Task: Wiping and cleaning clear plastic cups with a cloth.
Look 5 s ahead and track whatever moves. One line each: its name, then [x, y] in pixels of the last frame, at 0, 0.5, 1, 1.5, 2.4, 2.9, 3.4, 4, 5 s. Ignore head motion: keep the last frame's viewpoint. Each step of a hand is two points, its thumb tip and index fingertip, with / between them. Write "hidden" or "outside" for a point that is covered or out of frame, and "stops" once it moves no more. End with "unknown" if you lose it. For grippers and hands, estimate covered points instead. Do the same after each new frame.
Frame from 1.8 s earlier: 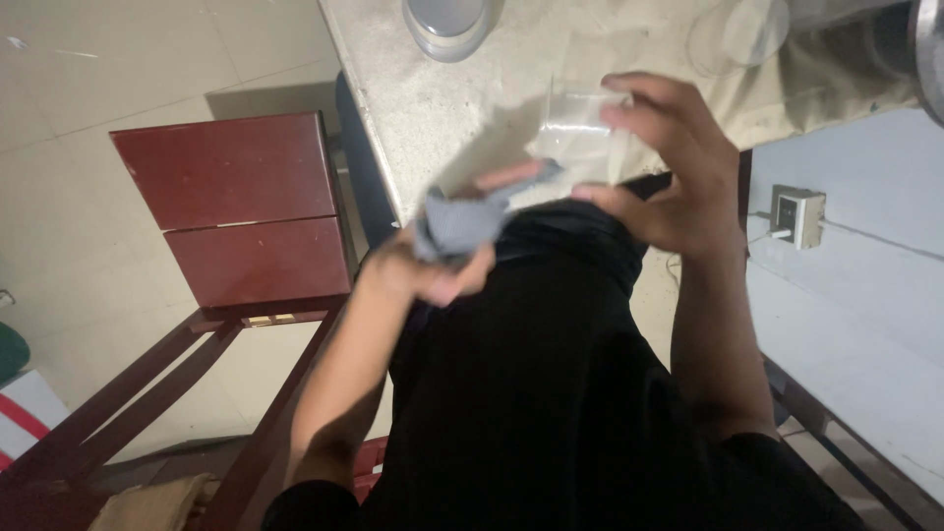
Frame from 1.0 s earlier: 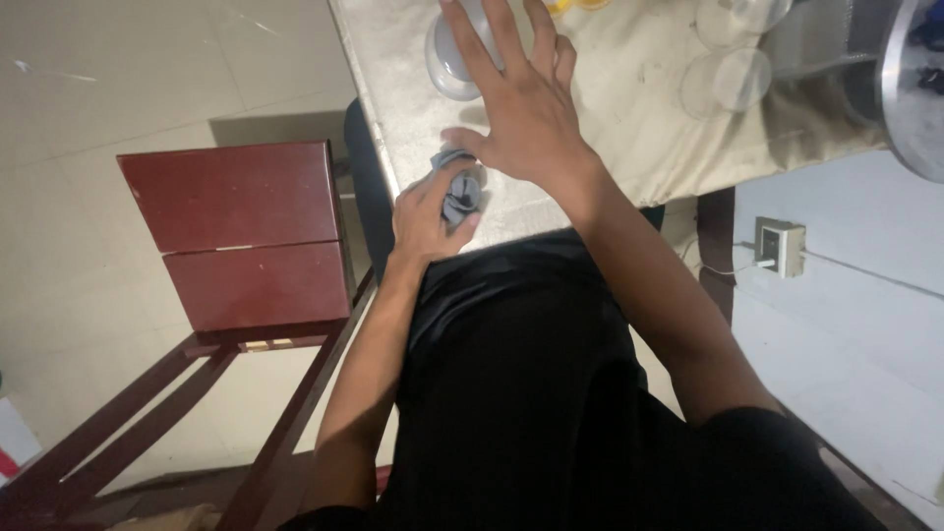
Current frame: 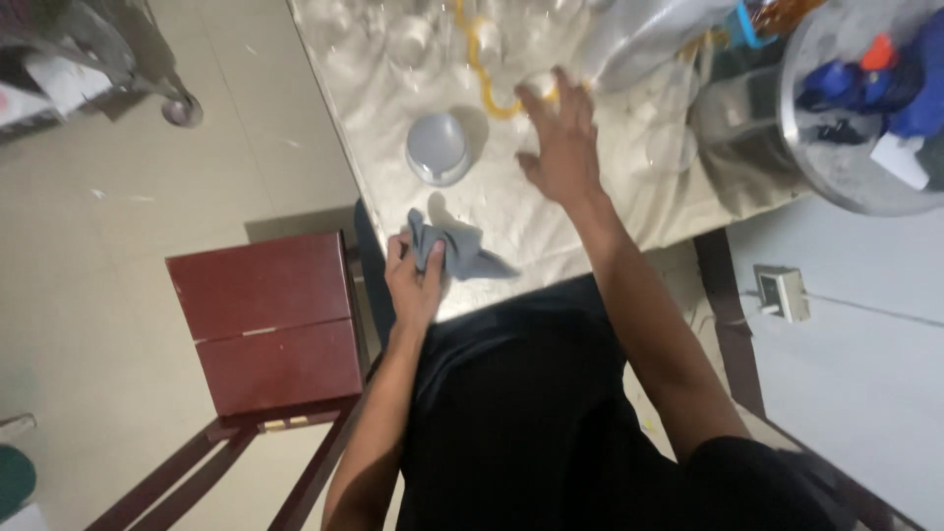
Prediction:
gray cloth: [451, 248] [460, 222] [495, 238] [541, 274] [514, 269] [474, 257] [513, 270] [467, 253] [495, 271]
clear plastic cup: [543, 103] [566, 153] [521, 242] [542, 265] [514, 264] [502, 260] [522, 259] [505, 254] [510, 263]
left hand: [440, 243]/[436, 243] [417, 224]/[443, 207] [513, 240]/[508, 225] [575, 336]/[569, 284] [533, 306]/[536, 286] [461, 230]/[482, 250] [534, 299]/[533, 277] [464, 240]/[481, 259] [514, 293]/[514, 275]
right hand: [522, 154]/[525, 91] [603, 142]/[577, 107] [541, 264]/[544, 195] [592, 260]/[555, 219] [527, 213]/[514, 254] [490, 300]/[495, 226] [548, 236]/[536, 264] [501, 307]/[499, 229] [516, 265]/[513, 245]

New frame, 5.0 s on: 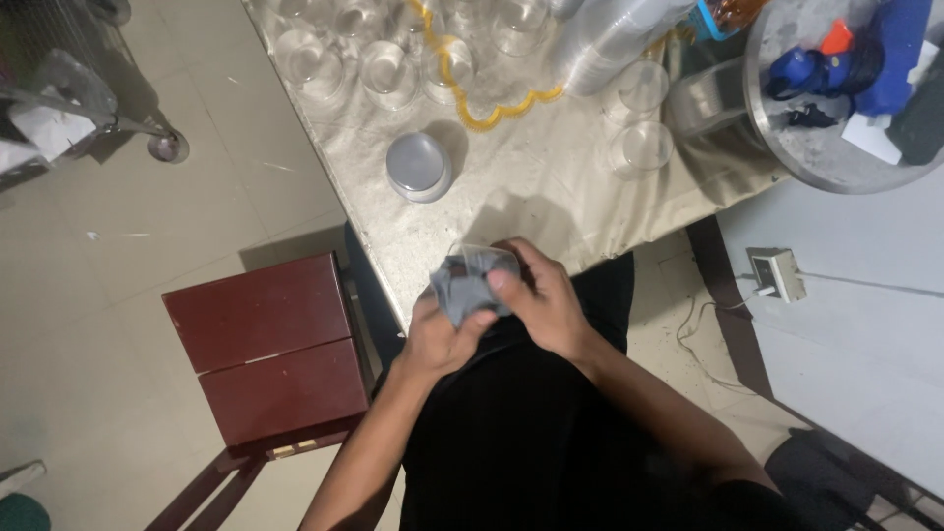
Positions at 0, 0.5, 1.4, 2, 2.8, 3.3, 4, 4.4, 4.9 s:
gray cloth: [469, 288] [443, 277] [433, 269] [430, 240] [482, 267] [481, 255] [497, 266] [483, 270] [471, 263]
clear plastic cup: [485, 277] [462, 284] [409, 165] stops
clear plastic cup: [637, 149] [637, 149] [635, 170] [634, 179] [495, 274] [488, 263] [511, 269] [491, 270] [474, 265]
left hand: [489, 308]/[489, 289] [417, 244]/[454, 267] [434, 265]/[428, 269] [397, 244]/[414, 231] [503, 305]/[502, 278] [463, 253]/[488, 250] [524, 306]/[526, 278] [459, 254]/[488, 254] [489, 293]/[492, 272]
right hand: [490, 279]/[488, 259] [480, 320]/[443, 275] [578, 175]/[609, 116] [609, 180]/[644, 153] [508, 241]/[494, 243] [492, 284]/[492, 224] [525, 228]/[503, 248] [501, 308]/[493, 240] [502, 295]/[483, 230]

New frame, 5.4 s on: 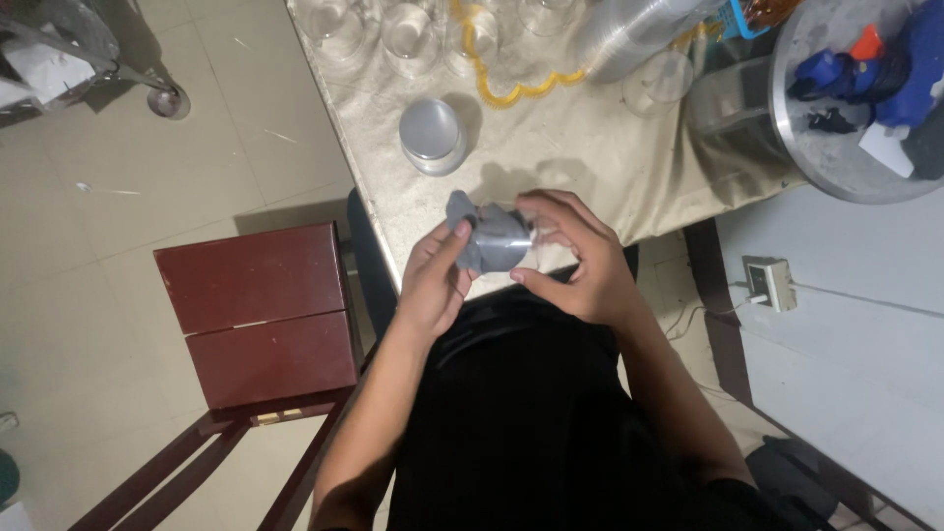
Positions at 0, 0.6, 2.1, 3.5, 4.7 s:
gray cloth: [488, 237] [505, 259] [464, 254] [512, 214] [516, 259]
clear plastic cup: [506, 240] [516, 251] [450, 123] stops
clear plastic cup: [658, 83] [658, 83] [658, 83] [569, 205] [541, 254]
left hand: [462, 228]/[486, 214] [523, 301]/[521, 275] [456, 254]/[453, 219] [493, 230]/[499, 223] [521, 305]/[528, 274]
right hand: [517, 275]/[517, 207] [542, 284]/[521, 206] [435, 167]/[448, 101] [574, 227]/[564, 168] [545, 295]/[531, 218]

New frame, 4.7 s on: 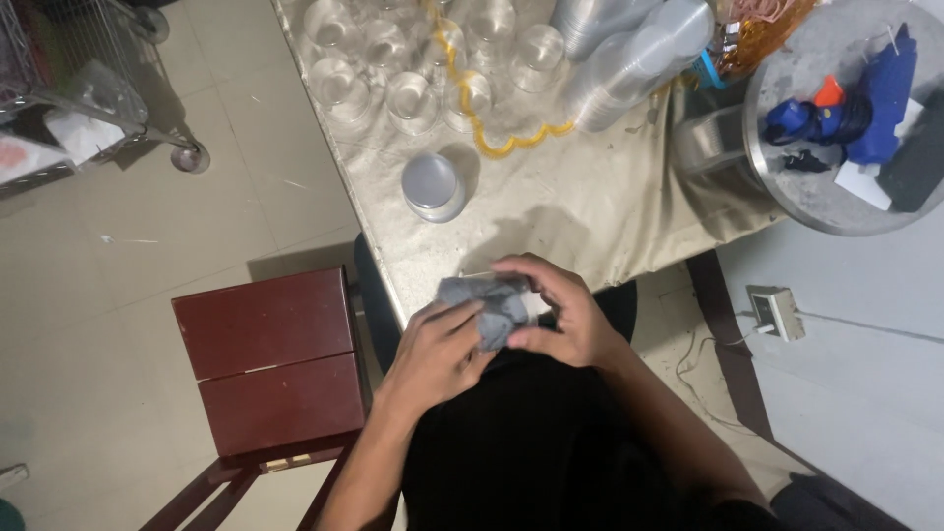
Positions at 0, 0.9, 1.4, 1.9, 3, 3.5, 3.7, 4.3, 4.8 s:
gray cloth: [487, 307] [451, 274] [483, 286] [485, 290] [485, 292] [479, 297] [473, 299] [433, 329] [436, 340]
clear plastic cup: [504, 302] [492, 280] [502, 285] [502, 287] [504, 291] [502, 296] [496, 302] [450, 331] [449, 333]
left hand: [494, 350]/[499, 321] [442, 308]/[446, 261] [507, 365]/[487, 312] [500, 337]/[498, 302] [517, 351]/[510, 300] [478, 347]/[494, 292] [476, 323]/[473, 290] [477, 312]/[441, 267] [465, 304]/[429, 248]
right hand: [511, 340]/[496, 269] [501, 309]/[492, 286] [506, 317]/[502, 253] [516, 292]/[499, 253] [515, 289]/[494, 251] [525, 322]/[512, 253] [522, 332]/[503, 260] [473, 352]/[452, 292] [469, 364]/[454, 287]

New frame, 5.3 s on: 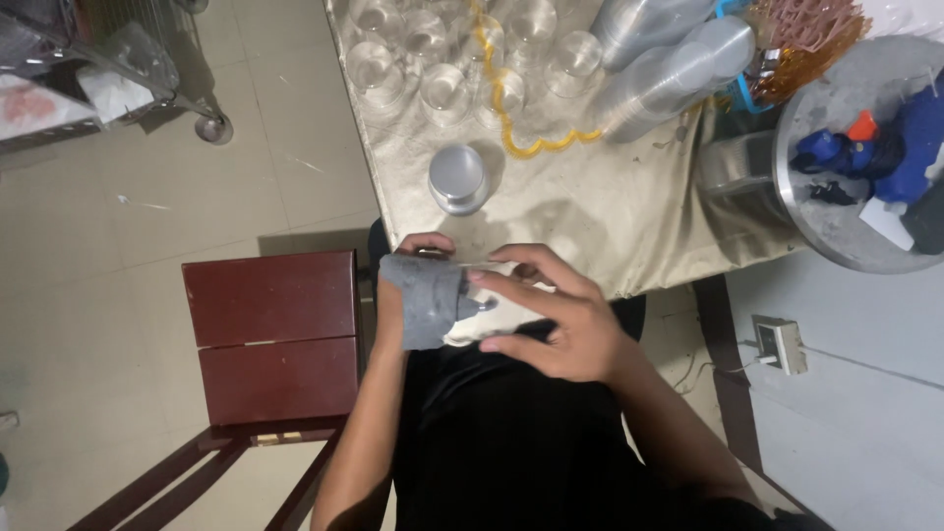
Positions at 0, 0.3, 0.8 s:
gray cloth: [428, 299] [469, 283] [464, 291]
clear plastic cup: [479, 305] [480, 246] [446, 180]
left hand: [456, 271]/[450, 247] [460, 284]/[456, 263] [445, 296]/[457, 275]
right hand: [488, 348]/[478, 278] [489, 280]/[493, 212] [444, 218]/[439, 177]

